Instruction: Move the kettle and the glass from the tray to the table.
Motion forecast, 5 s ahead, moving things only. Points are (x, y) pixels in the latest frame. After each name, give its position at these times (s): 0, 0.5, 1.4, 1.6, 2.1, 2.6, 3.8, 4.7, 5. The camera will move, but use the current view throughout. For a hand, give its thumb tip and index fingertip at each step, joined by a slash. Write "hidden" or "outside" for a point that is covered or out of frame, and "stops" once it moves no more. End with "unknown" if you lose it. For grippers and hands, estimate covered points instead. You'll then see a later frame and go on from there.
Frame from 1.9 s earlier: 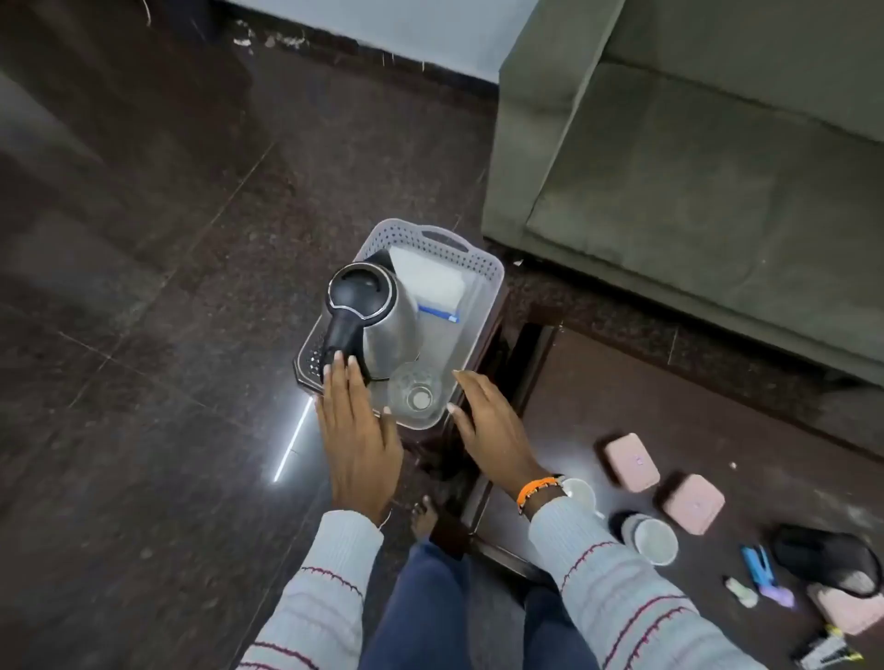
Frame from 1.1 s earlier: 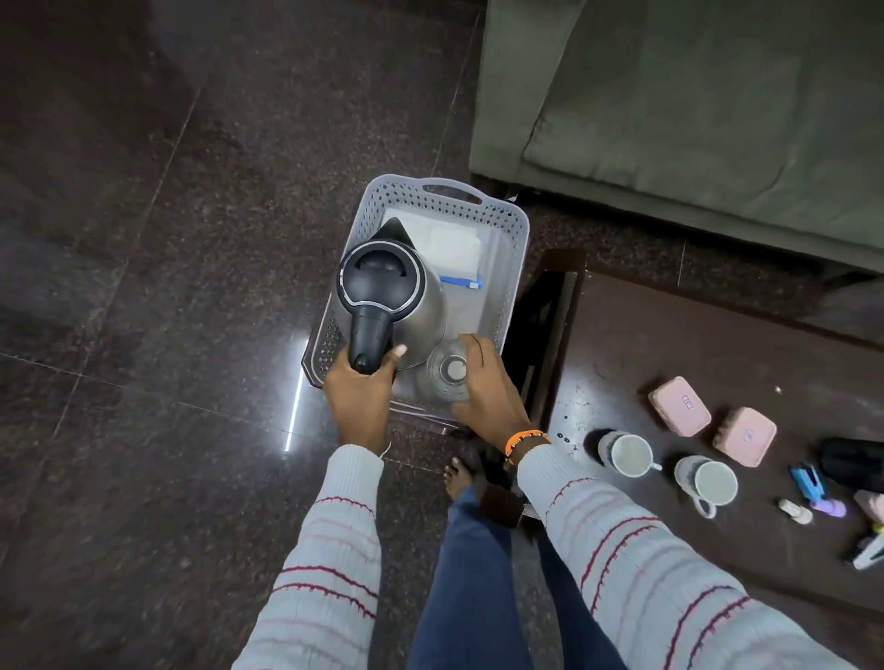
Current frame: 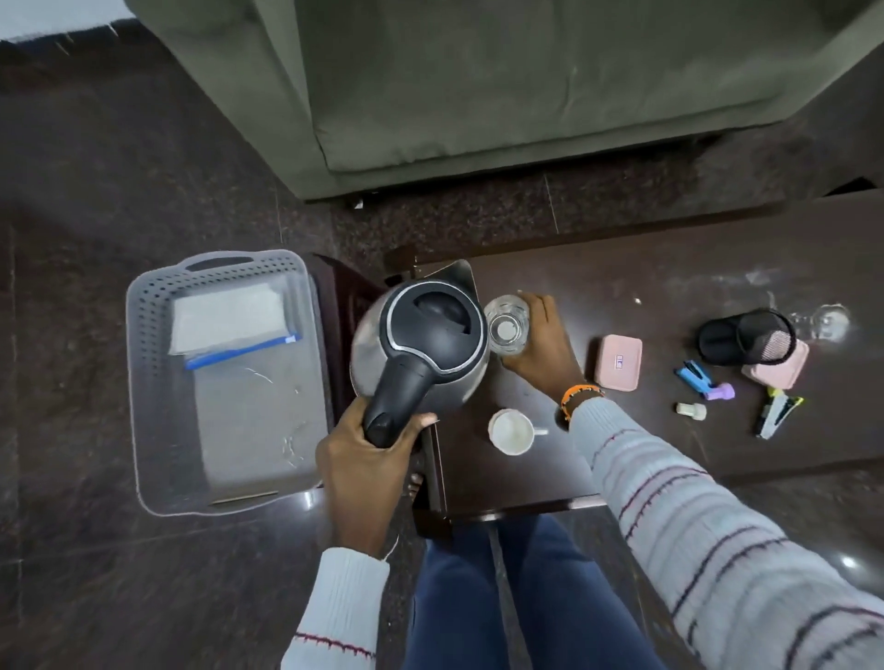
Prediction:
steel electric kettle: (421, 345) (452, 353) (485, 372) (496, 377) (502, 380) (502, 380) (491, 384) (495, 390) (496, 391)
left hand: (430, 410)/(398, 422) (464, 404)/(435, 417) (498, 399)/(467, 408) (509, 391)/(480, 403) (519, 381)/(481, 403) (521, 376)/(484, 399) (514, 377)/(478, 400) (517, 378)/(478, 406) (520, 379)/(480, 409)
right hand: (498, 353)/(519, 296) (495, 345)/(517, 299) (554, 402)/(546, 367) (554, 406)/(538, 384) (554, 384)/(542, 367) (535, 347)/(529, 302) (532, 350)/(530, 304) stops

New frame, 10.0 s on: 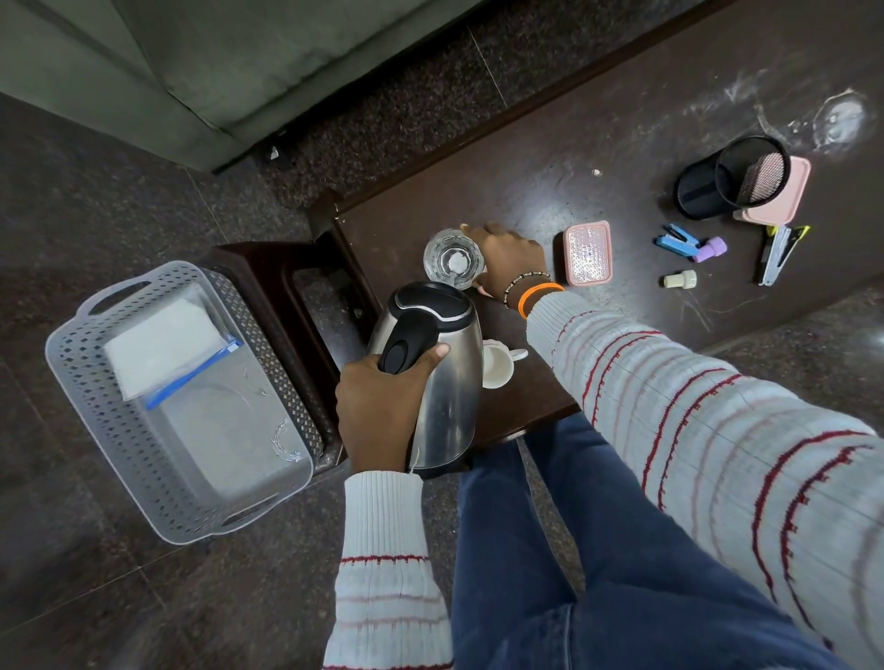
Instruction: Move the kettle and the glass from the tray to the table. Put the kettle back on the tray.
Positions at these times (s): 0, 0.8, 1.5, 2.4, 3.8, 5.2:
steel electric kettle: (428, 372) (427, 372) (425, 370) (338, 404) (177, 412) (181, 436)
left hand: (446, 341)/(413, 383) (443, 338)/(406, 378) (440, 349)/(401, 390) (293, 561)/(267, 567) (141, 538)/(124, 527) (465, 346)/(455, 332)
right hand: (474, 274)/(466, 226) (472, 269)/(466, 227) (470, 268)/(464, 227) (400, 374)/(391, 369) (306, 450)/(287, 424) (470, 281)/(445, 222)

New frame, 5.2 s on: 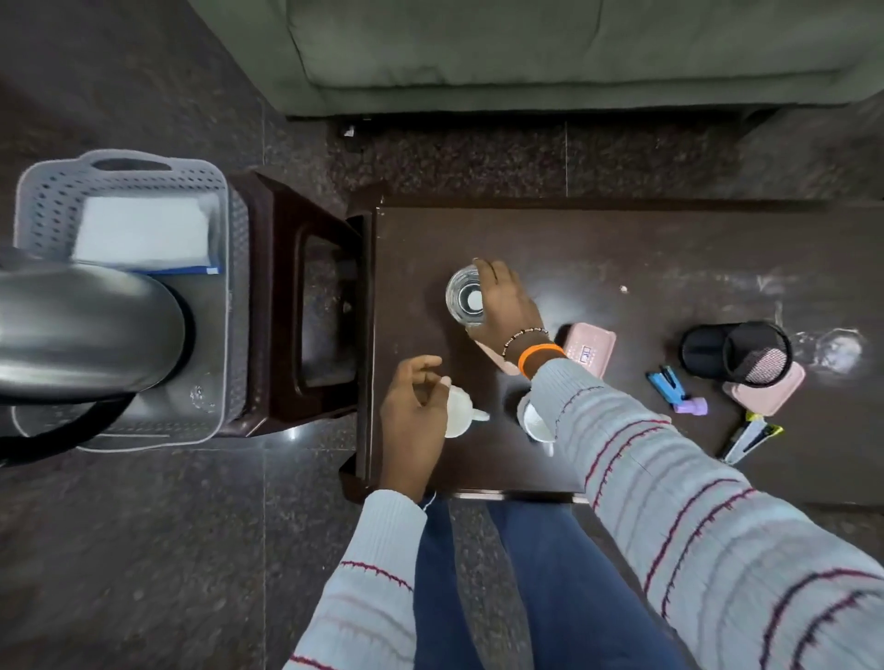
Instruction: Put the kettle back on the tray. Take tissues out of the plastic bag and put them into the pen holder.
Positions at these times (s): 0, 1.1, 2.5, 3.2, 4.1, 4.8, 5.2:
clear drinking glass: (468, 296) (621, 292) (628, 287) stops
plastic bag with blue zipper: (145, 235) (145, 235) (156, 229) (127, 221) (571, 410) (580, 447) (581, 452)
left hand: (443, 377)/(441, 359) (581, 351)/(591, 340) (152, 380)/(145, 371) (137, 349)/(134, 344) (559, 444)/(550, 425) (525, 441)/(534, 439) (529, 454)/(533, 458)
right hand: (475, 323)/(478, 259) (616, 317)/(656, 262) (218, 312)/(218, 286) (204, 290)/(188, 256) (567, 443)/(602, 378) (614, 454)/(638, 367) (596, 456)/(628, 406)

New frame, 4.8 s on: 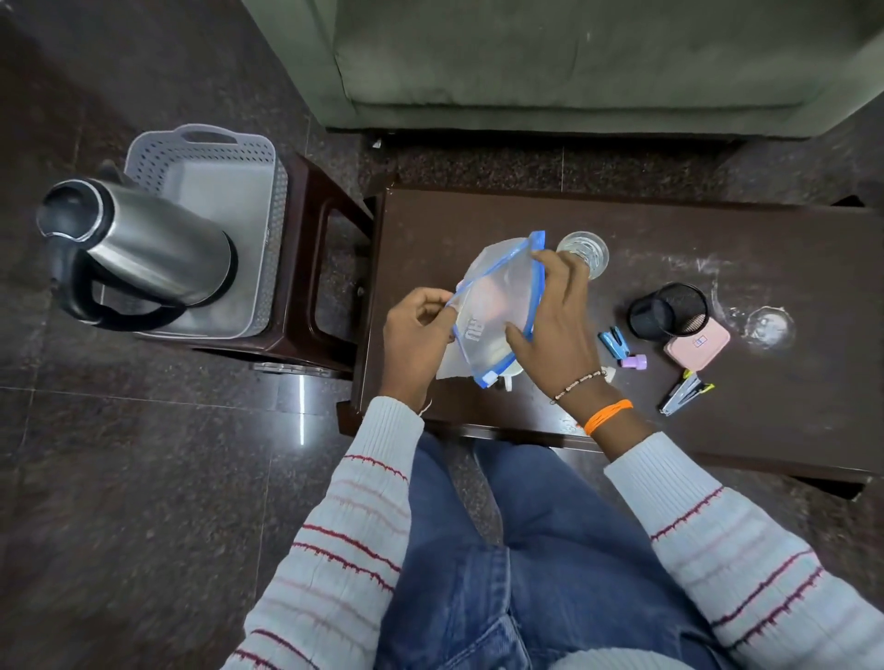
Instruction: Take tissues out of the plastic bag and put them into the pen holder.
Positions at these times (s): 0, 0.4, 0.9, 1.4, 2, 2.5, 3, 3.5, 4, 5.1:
plastic bag with blue zipper: (490, 311) (496, 322) (503, 327) (522, 335) (517, 364) (483, 373) (493, 325) (509, 325) (521, 305) (657, 297)
white tissues: hidden hidden hidden hidden hidden (487, 366) (514, 332) (541, 347) (551, 325) (680, 306)
left hand: (453, 305)/(458, 301) (459, 323)/(461, 323) (450, 308)/(455, 302) (468, 322)/(473, 317) (471, 327)/(475, 323) (456, 350)/(460, 349) (457, 338)/(473, 334) (486, 290)/(496, 321) (527, 304)/(520, 310) (592, 332)/(618, 316)
right hand: (518, 324)/(531, 256) (504, 325)/(528, 289) (567, 318)/(542, 266) (494, 376)/(488, 358) (517, 366)/(505, 360) (501, 359)/(488, 366) (533, 315)/(558, 279) (553, 323)/(550, 309) (564, 280)/(560, 296) (697, 311)/(691, 296)

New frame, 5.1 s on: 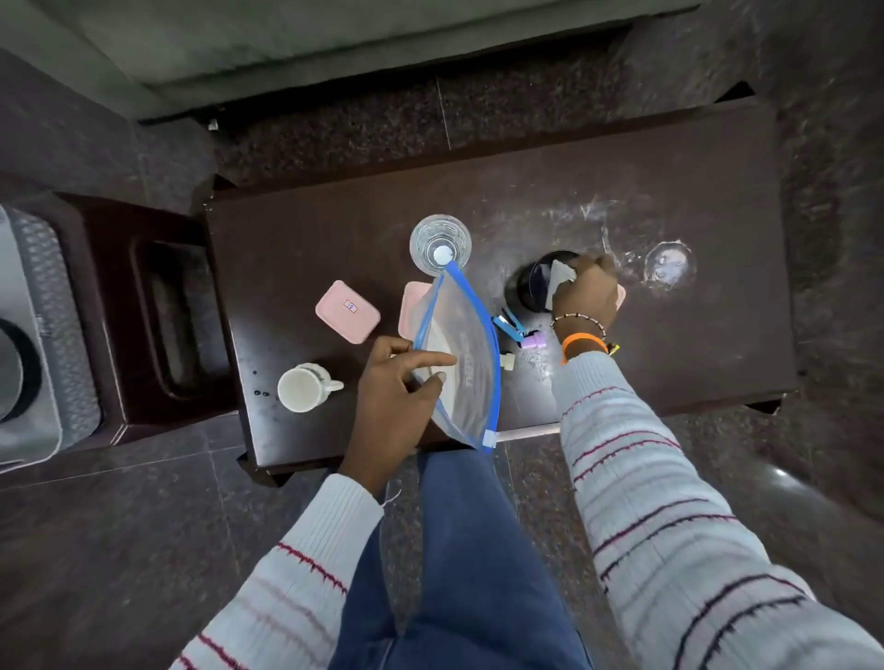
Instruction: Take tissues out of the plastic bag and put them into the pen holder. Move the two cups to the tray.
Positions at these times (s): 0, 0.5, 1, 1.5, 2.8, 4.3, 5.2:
plastic bag with blue zipper: (460, 359) (466, 353) (440, 345) (409, 339) (359, 421) (239, 312) (243, 302)
white tissues: (559, 280) (557, 276) (506, 244) stops
black mesh pen holder: (547, 282) (547, 280) (508, 245) stops
left hand: (438, 370)/(458, 350) (454, 368)/(470, 352) (421, 361)/(440, 343) (396, 366)/(412, 330) (316, 437)/(305, 387) (219, 417)/(237, 407) (271, 410)/(285, 404)
right hand: (575, 285)/(569, 265) (548, 283)/(582, 255) (491, 267)/(531, 212) (484, 345)/(479, 289) (411, 424)/(413, 368) (272, 349)/(292, 323) (326, 364)/(316, 356)

